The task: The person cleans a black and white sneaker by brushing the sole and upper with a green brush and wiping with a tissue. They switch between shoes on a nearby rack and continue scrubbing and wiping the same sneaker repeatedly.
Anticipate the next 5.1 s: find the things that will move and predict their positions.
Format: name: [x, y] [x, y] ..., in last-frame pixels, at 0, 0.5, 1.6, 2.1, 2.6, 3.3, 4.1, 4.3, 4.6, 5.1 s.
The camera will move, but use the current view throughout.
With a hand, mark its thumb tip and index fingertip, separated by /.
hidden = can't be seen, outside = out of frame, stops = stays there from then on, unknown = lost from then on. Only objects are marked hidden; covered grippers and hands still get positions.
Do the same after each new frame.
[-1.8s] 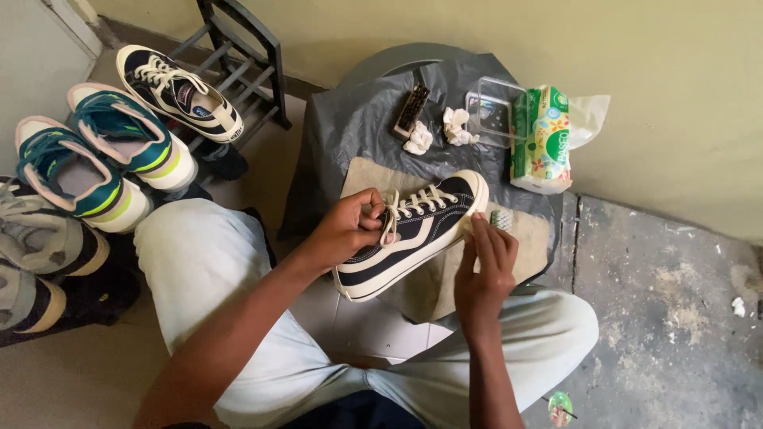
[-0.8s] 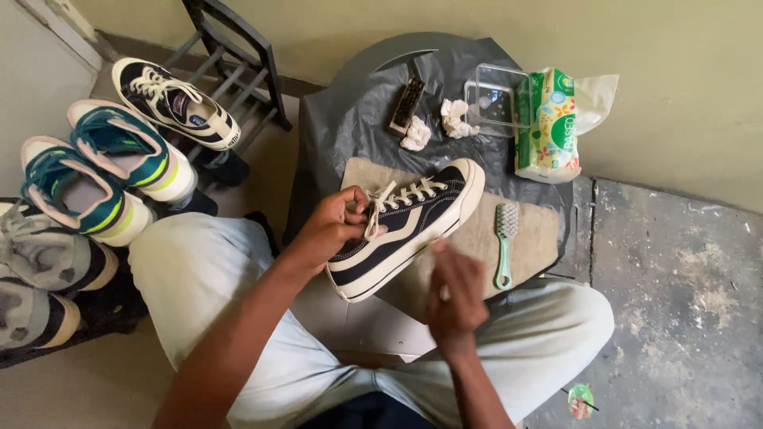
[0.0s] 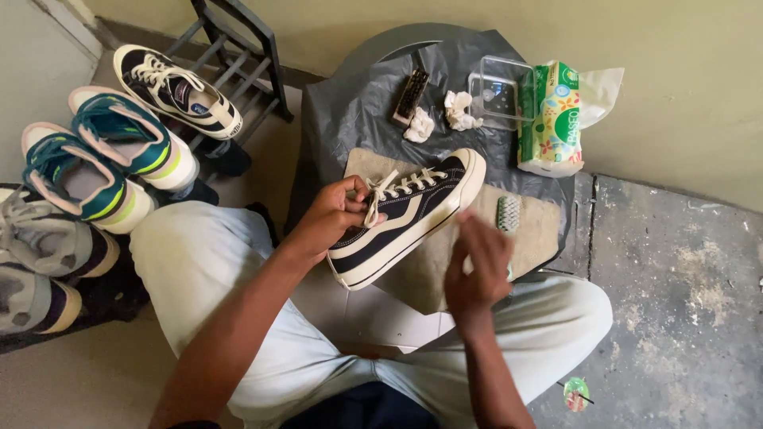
black and white sneaker: [408, 217] [405, 213] [406, 216] [403, 220] [404, 221] [405, 217] [407, 221] [415, 226] [440, 240] [471, 286]
green brush: [508, 226] [508, 226] [508, 226] [508, 226] [508, 226] [508, 226] [508, 232] [514, 230] [573, 153] [491, 100]
crumpled tissue: hidden hidden [332, 307] [338, 298] [416, 282] [486, 223] stops
left hand: [383, 224]/[365, 202] [375, 217]/[362, 195] [379, 218]/[353, 205] [372, 222]/[363, 200] [372, 223]/[362, 204] [384, 218]/[365, 208] [344, 286]/[358, 258] [347, 280]/[360, 264] [389, 256]/[387, 244] [466, 292]/[482, 262]
right hand: [468, 234]/[460, 221] [407, 253]/[394, 239] [341, 340]/[325, 322] [332, 324]/[314, 311] [426, 284]/[420, 264] [496, 232]/[499, 221] [506, 248]/[514, 242] [515, 247]/[519, 245] [577, 184]/[586, 176] [506, 106]/[504, 102]

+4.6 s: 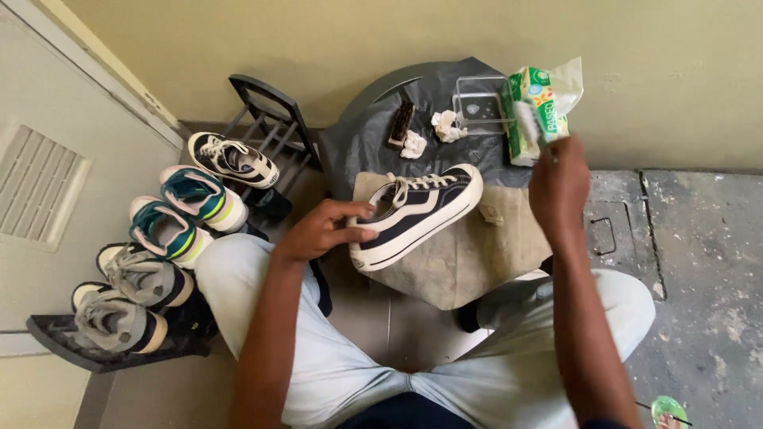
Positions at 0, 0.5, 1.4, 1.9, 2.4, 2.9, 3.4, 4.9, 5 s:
green brush: [533, 131] [473, 111] [522, 108] [472, 212] [462, 186] [422, 218] [456, 169] [432, 177] [440, 173]
left hand: [373, 234]/[372, 227] [400, 227]/[416, 207] [431, 171]/[423, 154] [444, 163]/[440, 175] [433, 161]/[431, 177] [430, 159]/[428, 175] [437, 162]/[434, 177] stops
right hand: [549, 159]/[556, 150] [490, 113]/[489, 111] [536, 122]/[531, 117] [489, 240]/[486, 215] [490, 223]/[477, 202] [462, 250]/[448, 239] [494, 205]/[483, 188] [483, 214]/[464, 192] [489, 208]/[471, 186]

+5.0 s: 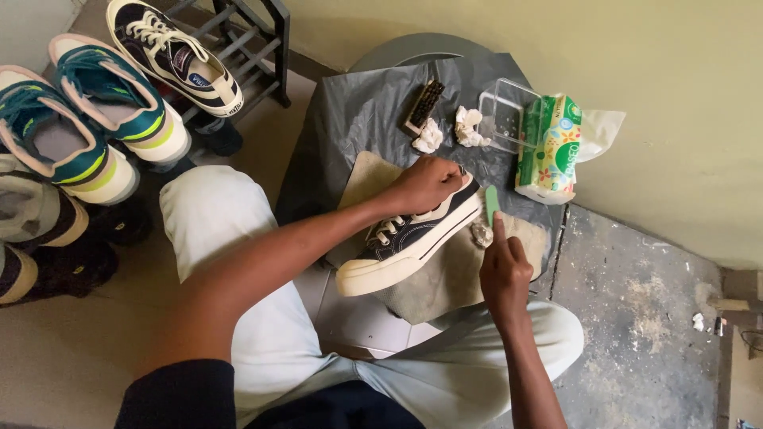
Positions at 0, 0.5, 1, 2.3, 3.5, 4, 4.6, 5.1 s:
black and white sneaker: [412, 237] [399, 250] [376, 245] [382, 252] stops
crumpled tissue: [427, 136] [427, 136] [424, 134] [441, 192] [393, 258] [390, 273] [380, 285] [492, 273]
left hand: [460, 177]/[451, 191] [437, 174]/[433, 193] [409, 169]/[410, 183] [425, 176]/[415, 198] [426, 177]/[403, 195] stops
right hand: [502, 244]/[495, 218] [515, 223]/[522, 214] [421, 144]/[424, 117] [445, 222]/[438, 198] [392, 291]/[383, 271] [396, 309]/[377, 286] [383, 320]/[365, 296] [497, 285]/[501, 264]

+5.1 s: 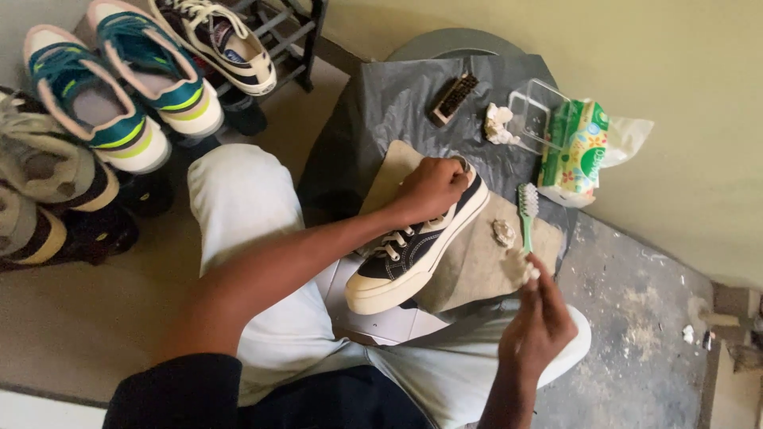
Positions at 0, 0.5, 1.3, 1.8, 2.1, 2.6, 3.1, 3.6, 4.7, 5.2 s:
black and white sneaker: [418, 238] [418, 238] [426, 237] [438, 219] [450, 202] [491, 222] [512, 191] [537, 169] [510, 130] [512, 161]
green brush: [527, 217] [527, 217] [527, 217] [527, 217] [527, 217] [527, 217] [527, 217] [543, 217] [557, 197] [474, 220]
crumpled tissue: [519, 267] [501, 223] [513, 235] [512, 244] [510, 235] stops
left hand: [465, 173]/[444, 187] [465, 173]/[456, 188] [471, 171]/[461, 185] [442, 133]/[439, 151] [428, 112]/[424, 132] [461, 139]/[450, 149] [458, 159]/[458, 159] [503, 165]/[487, 157] [460, 135]/[461, 129] [469, 153]/[470, 153]
right hand: [531, 277]/[535, 257] [501, 232]/[498, 217] [516, 239]/[516, 225] [515, 243]/[531, 222] [482, 336]/[539, 255] [506, 294]/[564, 241] [555, 231]/[566, 168] [556, 200]/[556, 194] [570, 217]/[578, 203] [511, 226]/[508, 219]

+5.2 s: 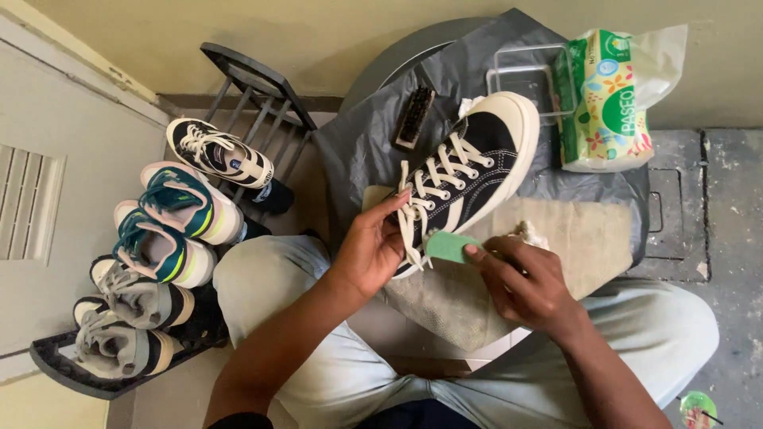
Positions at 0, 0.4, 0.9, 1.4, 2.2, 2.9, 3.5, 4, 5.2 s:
black and white sneaker: [463, 179] [458, 176] [460, 179] [459, 181] [459, 184] [458, 186] [459, 186] [473, 215] [461, 261]
green brush: [459, 250] [474, 227] [442, 259] [477, 217] [447, 242] [481, 211] [489, 206] [538, 228] [461, 337]
left hand: [406, 193]/[413, 189] [404, 188]/[413, 183] [406, 189]/[415, 184] [410, 186]/[423, 178] [407, 190]/[422, 188] [412, 185]/[427, 182] [417, 182]/[434, 183] [424, 208]/[441, 203] [416, 314]/[407, 314]
right hand: [484, 256]/[471, 252] [499, 241]/[489, 229] [463, 272]/[458, 269] [493, 245]/[493, 249] [472, 264]/[472, 264] [506, 242]/[504, 237] [510, 237]/[507, 229] [553, 255]/[550, 251] [469, 361]/[469, 341]

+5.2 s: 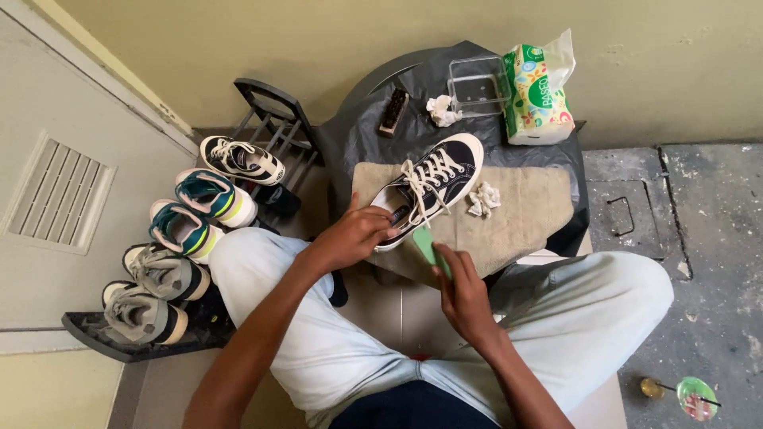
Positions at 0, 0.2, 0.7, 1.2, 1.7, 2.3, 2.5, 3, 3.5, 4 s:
black and white sneaker: [427, 191] [426, 189] [420, 180] [409, 180] [414, 180] [413, 180] [408, 176] stops
green brush: [430, 250] [454, 216] [403, 227] [427, 204] [381, 245] [375, 248] [400, 229] [373, 243] [419, 222] [392, 249]
left hand: [394, 234]/[389, 239] [403, 220]/[397, 232] [382, 201]/[382, 229] [371, 199]/[368, 225] [370, 205]/[382, 220] [365, 204]/[375, 227] [348, 197]/[371, 229] [346, 197]/[366, 232] [352, 195]/[366, 225] [360, 191]/[356, 228]
right hand: [437, 266]/[433, 244] [460, 235]/[459, 212] [428, 255]/[412, 240] [445, 233]/[433, 218] [407, 262]/[385, 246] [402, 266]/[380, 251] [414, 249]/[403, 231] [396, 263]/[377, 248] [437, 250]/[424, 226] [410, 272]/[401, 257]

